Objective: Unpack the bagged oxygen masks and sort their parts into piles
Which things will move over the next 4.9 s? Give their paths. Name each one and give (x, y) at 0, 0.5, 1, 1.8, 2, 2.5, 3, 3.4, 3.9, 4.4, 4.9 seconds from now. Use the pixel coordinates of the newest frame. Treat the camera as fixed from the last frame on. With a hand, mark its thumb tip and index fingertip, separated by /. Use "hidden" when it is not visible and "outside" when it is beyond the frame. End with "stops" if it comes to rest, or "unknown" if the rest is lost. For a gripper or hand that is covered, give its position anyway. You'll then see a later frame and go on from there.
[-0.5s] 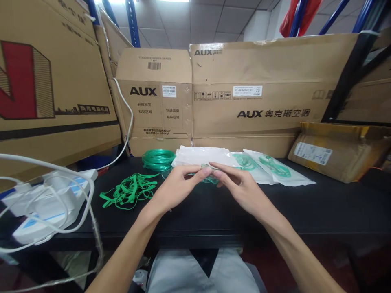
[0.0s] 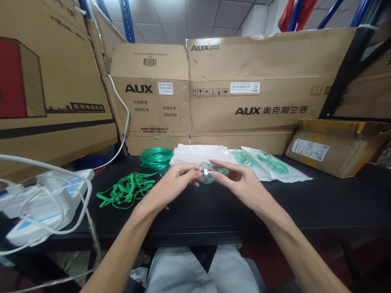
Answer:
clear green oxygen mask: (209, 173) (209, 176) (210, 176) (214, 182) (214, 182) (215, 179) (229, 176) (243, 167) (226, 172) (219, 170) (212, 172)
small metal nose clip: (206, 170) (210, 168) (211, 167) (210, 176) (208, 180) (203, 178) (166, 203) (167, 200) hidden hidden hidden
left hand: (203, 172)/(212, 174) (208, 168)/(207, 165) (213, 171)/(212, 175) (213, 184)/(218, 171) (212, 188)/(216, 174) (207, 183)/(209, 173) (178, 210)/(174, 208) (180, 201)/(183, 189) (209, 170)/(210, 166) stops
right hand: (213, 173)/(208, 161) (213, 170)/(207, 161) (213, 171)/(207, 161) (213, 173)/(206, 172) (213, 177)/(209, 174) (214, 182)/(212, 175) (220, 179)/(220, 172) (236, 170)/(236, 163) (228, 174)/(228, 169) (224, 172)/(215, 164) (221, 177)/(212, 171)

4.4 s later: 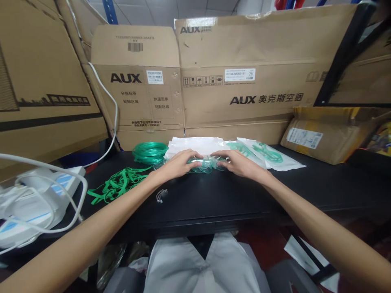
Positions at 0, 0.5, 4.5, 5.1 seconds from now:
white and clear packaging bag: (271, 155) (271, 155) (201, 148) (190, 148)
coil of green tubing: (268, 153) (268, 153) (282, 190) (224, 195)
clear green oxygen mask: hidden hidden (242, 176) (196, 178)
green elastic strap: hidden hidden (261, 193) (218, 196)
left hand: (202, 164)/(204, 159) (202, 163)/(203, 159) (202, 141)/(197, 136) (204, 177)/(205, 173)
right hand: (219, 163)/(210, 156) (216, 168)/(207, 163) (280, 164)/(275, 171) (232, 174)/(232, 172)

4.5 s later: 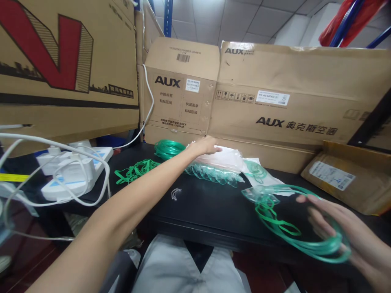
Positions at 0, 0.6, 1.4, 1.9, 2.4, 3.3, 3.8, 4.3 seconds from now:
coil of green tubing: (302, 224) (237, 210) (236, 218) (239, 220) (241, 222) (237, 212) (244, 211) (261, 204)
clear green oxygen mask: (258, 196) (214, 185) (221, 192) (222, 195) (223, 196) (211, 181) (220, 194) (220, 199)
green elastic strap: (276, 220) (231, 210) (226, 208) (233, 202) hidden hidden hidden hidden
left hand: (223, 151)/(218, 145) (224, 186)/(222, 183) (229, 180)/(224, 191) (235, 198)/(229, 199) (232, 198)/(227, 200) (221, 182)/(215, 189) (236, 197)/(228, 193) (235, 197)/(228, 197)
right hand: (306, 195)/(296, 201) (249, 191)/(248, 189) (231, 194)/(233, 195) (234, 196)/(233, 198) (234, 195)/(232, 198) (235, 192)/(233, 200) (245, 213)/(243, 214) (285, 209)/(273, 209)

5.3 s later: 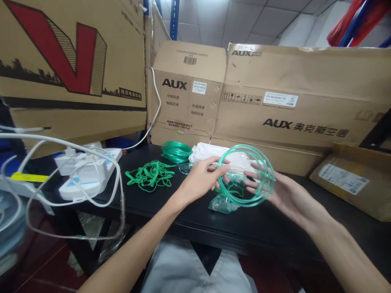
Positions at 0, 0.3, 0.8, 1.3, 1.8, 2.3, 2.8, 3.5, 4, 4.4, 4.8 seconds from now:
coil of green tubing: (246, 176) (221, 141) (178, 149) stops
clear green oxygen mask: (222, 204) (222, 204) (222, 204) (229, 200) (246, 181) (247, 181) (248, 181) (270, 177) (250, 180) (253, 179) (248, 182)
green elastic strap: (232, 190) (232, 190) (232, 190) (226, 189) (241, 200) (231, 215) (254, 214) (249, 197) (243, 197) (242, 189) (246, 201)
left hand: (232, 166)/(232, 165) (207, 138)/(208, 136) (188, 141)/(181, 138) (233, 197)/(219, 208) (244, 194)/(240, 195) (243, 192)/(238, 200) (245, 196)/(241, 199) (241, 202)/(236, 206) (248, 200)/(238, 197) (244, 199)/(235, 204) (240, 189)/(233, 188)
right hand: (266, 168)/(253, 164) (277, 154)/(252, 154) (275, 163)/(253, 162) (226, 209)/(219, 190) (246, 189)/(241, 183) (237, 181)/(237, 186) (240, 185)/(241, 181) (264, 176)/(266, 175) (243, 180)/(245, 182) (247, 178)/(248, 180) (241, 182)/(243, 184)

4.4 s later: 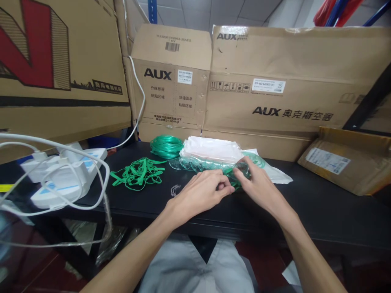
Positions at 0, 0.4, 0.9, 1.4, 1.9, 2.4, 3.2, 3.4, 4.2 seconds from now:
clear green oxygen mask: (243, 168) (238, 172) (245, 169) (243, 173) (247, 177) (233, 185) (249, 173) (248, 174) (230, 181)
green elastic strap: (231, 179) (234, 192) (227, 187) (228, 186) (222, 190) (220, 196) (209, 173) (168, 163) hidden
left hand: (234, 189)/(226, 194) (230, 179)/(224, 180) (230, 184)/(221, 188) (228, 183)/(222, 189) (224, 176)/(217, 184) (219, 193)/(221, 193) (204, 168)/(207, 170) (172, 150)/(173, 152) (231, 174)/(227, 186)
right hand: (237, 168)/(239, 170) (231, 173)/(233, 174) (237, 169)/(242, 172) (234, 171)/(239, 176) (238, 172)/(239, 175) (226, 180)/(227, 186) (239, 165)/(242, 172) (238, 166)/(241, 174) (214, 188)/(221, 181)

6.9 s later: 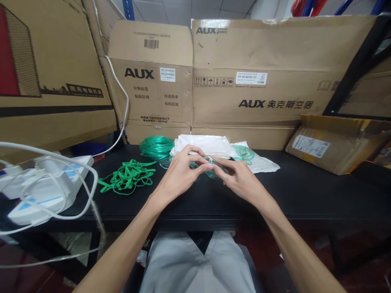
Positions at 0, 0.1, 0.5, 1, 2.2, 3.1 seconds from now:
clear green oxygen mask: (211, 168) (212, 169) (213, 172) (217, 175) (230, 168) (251, 157)
small metal nose clip: (210, 160) (211, 161) (213, 162) (210, 169) (173, 185) hidden
left hand: (213, 165)/(211, 169) (214, 166)/(212, 169) (214, 165)/(212, 160) (213, 176)/(218, 162) (188, 189)/(184, 188) (213, 165)/(214, 158)
right hand: (213, 167)/(204, 161) (214, 166)/(205, 161) (213, 164)/(204, 161) (215, 163)/(212, 174) (219, 170)/(219, 163) (243, 162)/(244, 150)

